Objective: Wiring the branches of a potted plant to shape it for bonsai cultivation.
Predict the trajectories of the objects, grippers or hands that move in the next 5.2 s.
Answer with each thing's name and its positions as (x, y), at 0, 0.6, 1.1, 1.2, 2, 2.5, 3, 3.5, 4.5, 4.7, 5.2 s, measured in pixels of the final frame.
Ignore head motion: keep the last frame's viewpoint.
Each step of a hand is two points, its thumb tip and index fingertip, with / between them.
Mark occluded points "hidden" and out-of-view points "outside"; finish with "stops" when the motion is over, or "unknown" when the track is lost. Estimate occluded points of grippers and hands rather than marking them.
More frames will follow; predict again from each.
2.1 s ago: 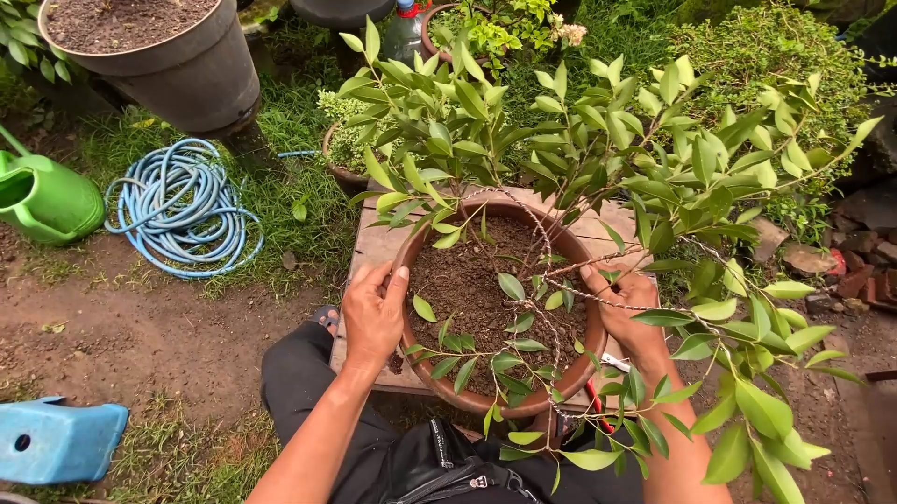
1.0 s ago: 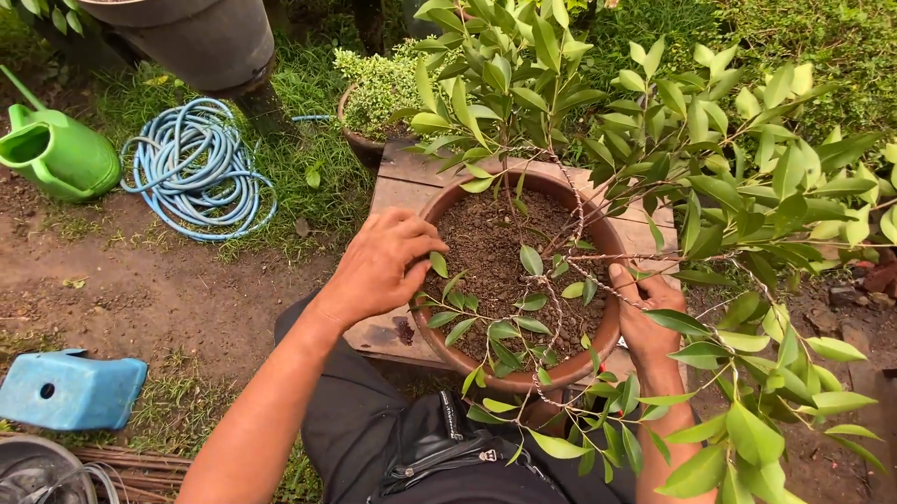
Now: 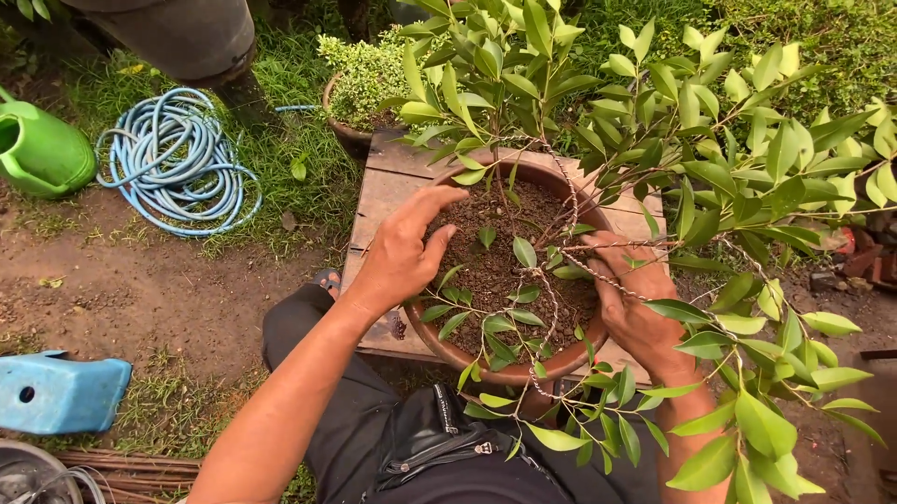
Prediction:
left hand: (449, 222)/(471, 191) (442, 191)/(438, 157) (438, 193)/(456, 167) (440, 192)/(458, 165) (434, 193)/(453, 164) (435, 193)/(453, 171) (432, 194)/(446, 177) (437, 194)/(447, 175) (436, 202)/(454, 175) (455, 223)/(473, 206) (536, 284)/(542, 257)
right hand: (592, 262)/(582, 244) (611, 301)/(637, 273) (606, 302)/(632, 276) (604, 304)/(627, 279) (611, 301)/(637, 273) (607, 302)/(634, 273) (649, 256)/(626, 243) (644, 268)/(626, 246) (613, 300)/(638, 271) stops

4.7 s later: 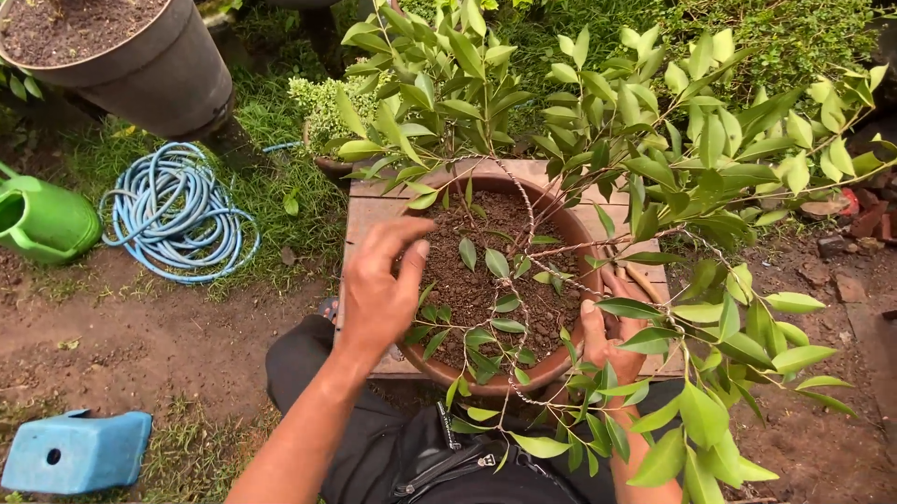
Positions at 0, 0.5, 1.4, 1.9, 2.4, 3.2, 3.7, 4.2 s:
left hand: (418, 245)/(433, 227) (501, 295)/(504, 268) (504, 289)/(506, 288) (431, 276)/(441, 266) (368, 298)/(379, 289) (378, 312)/(389, 298) stops

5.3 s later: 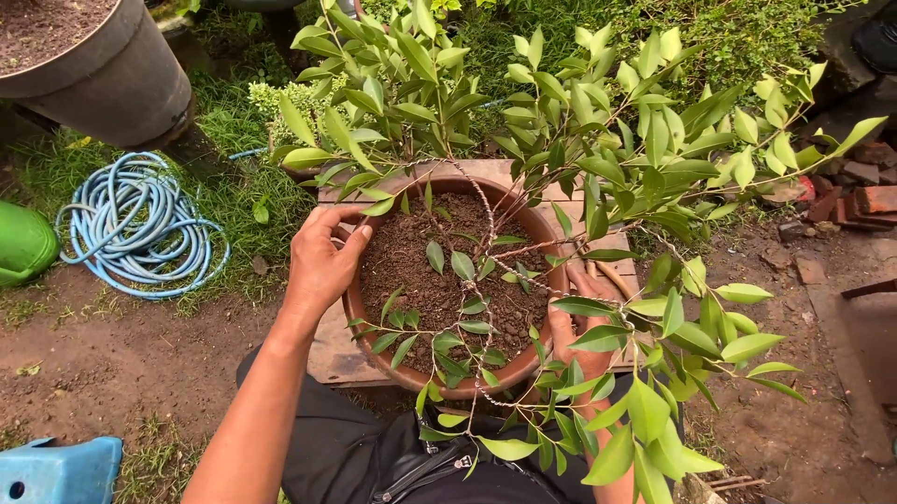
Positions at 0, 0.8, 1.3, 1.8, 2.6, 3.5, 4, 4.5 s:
leafy wired bonsai in a round brown pot: (455, 277) (459, 280) (458, 276) (460, 274) (472, 262) (472, 266) stops
left hand: (365, 231)/(363, 209) (356, 282)/(345, 258) (362, 250)/(351, 233) (375, 218)/(379, 211) (364, 277)/(359, 276) (339, 217)/(356, 191) (371, 273)/(372, 256) (349, 280)/(341, 262)
right hand: (556, 299)/(575, 268) (560, 245)/(558, 243) (554, 283)/(568, 264) (563, 305)/(564, 311) (570, 238)/(558, 229) (574, 288)/(576, 266) (576, 269)/(575, 246) (574, 272)/(573, 247)

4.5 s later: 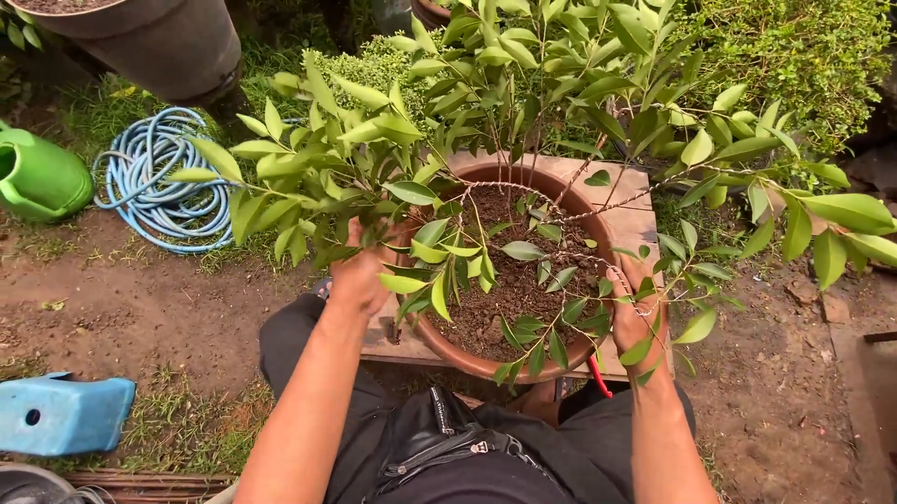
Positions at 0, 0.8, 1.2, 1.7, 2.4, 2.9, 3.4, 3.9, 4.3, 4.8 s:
left hand: (384, 253)/(378, 234) (502, 139)/(512, 115) (533, 131)/(524, 103) (517, 138)/(508, 106) (482, 154)/(481, 152) (427, 186)/(473, 193) (444, 180)/(472, 174) (457, 157)/(484, 146) (512, 161)/(493, 137) (492, 158)/(493, 153)
right hand: (611, 272)/(613, 248) (621, 310)/(613, 264) (533, 140)/(550, 123) (541, 131)/(559, 114) (560, 136)/(567, 117) (553, 139)/(566, 126) (552, 139)/(561, 123) (549, 137)/(555, 115) (535, 135)/(550, 124) (522, 152)/(541, 122)

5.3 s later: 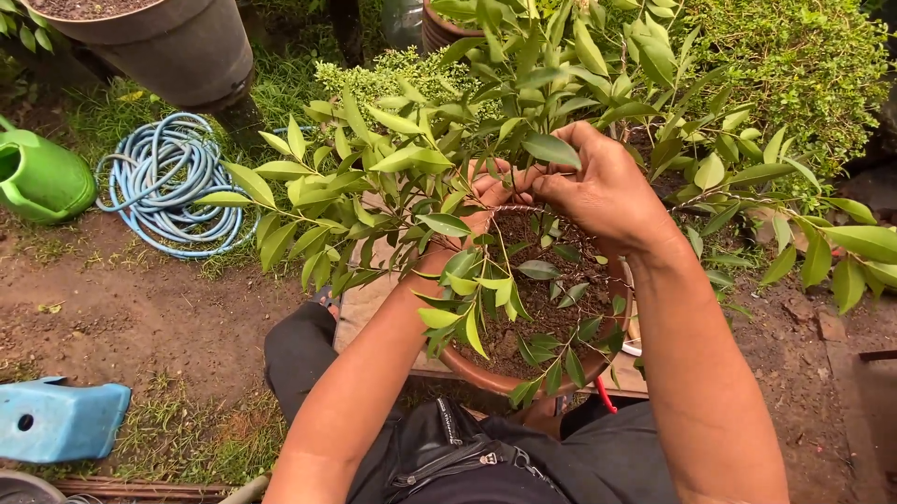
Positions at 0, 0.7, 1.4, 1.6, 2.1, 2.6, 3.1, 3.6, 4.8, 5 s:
left hand: (491, 171)/(499, 166) (505, 180)/(505, 180) (498, 186)/(495, 163) (512, 180)/(509, 154) (503, 180)/(507, 157) (504, 187)/(509, 160) (507, 190)/(520, 162) (503, 185)/(514, 159) (461, 251)/(461, 226) (439, 236)/(439, 221)
right hand: (539, 187)/(550, 152) (536, 178)/(541, 144) (530, 189)/(546, 151) (523, 193)/(542, 156) (546, 172)/(556, 151) (543, 175)/(546, 154) (544, 166)/(561, 154) (540, 169)/(555, 159) (681, 408)/(703, 399) (635, 378)/(633, 356)

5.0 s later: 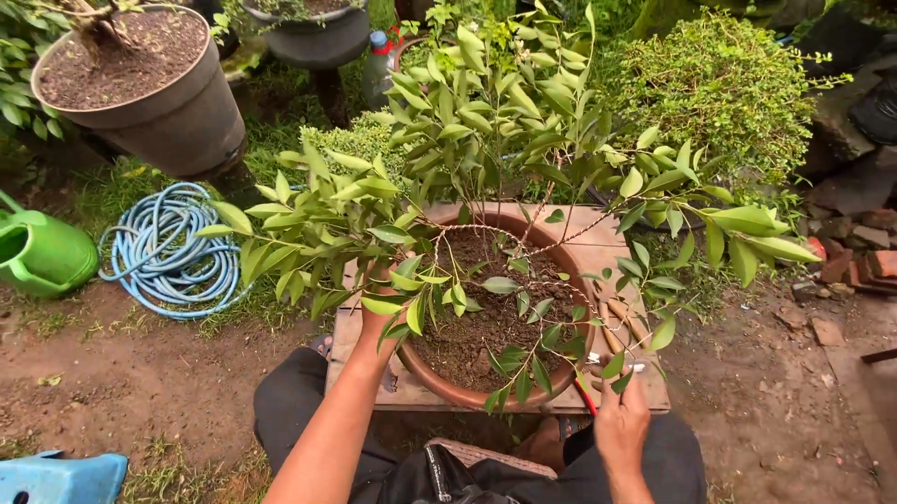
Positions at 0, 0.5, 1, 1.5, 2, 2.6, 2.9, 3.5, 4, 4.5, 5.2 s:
left hand: (413, 264)/(413, 251) (419, 272)/(401, 253) (412, 275)/(414, 266) (412, 270)/(416, 261) (412, 270)/(417, 264) (415, 273)/(423, 263) (415, 272)/(421, 266) (391, 281)/(399, 267) (374, 265)/(402, 253) (400, 267)/(413, 258) (389, 261)/(410, 253)
right hand: (606, 380)/(604, 360) (588, 346)/(590, 325) (587, 346)/(593, 326) (578, 348)/(585, 332) (582, 352)/(584, 335) (590, 352)/(597, 333) (588, 350)/(596, 330) (590, 350)/(598, 331) (588, 348)/(597, 330) (585, 342)/(581, 325) (588, 349)/(598, 330)

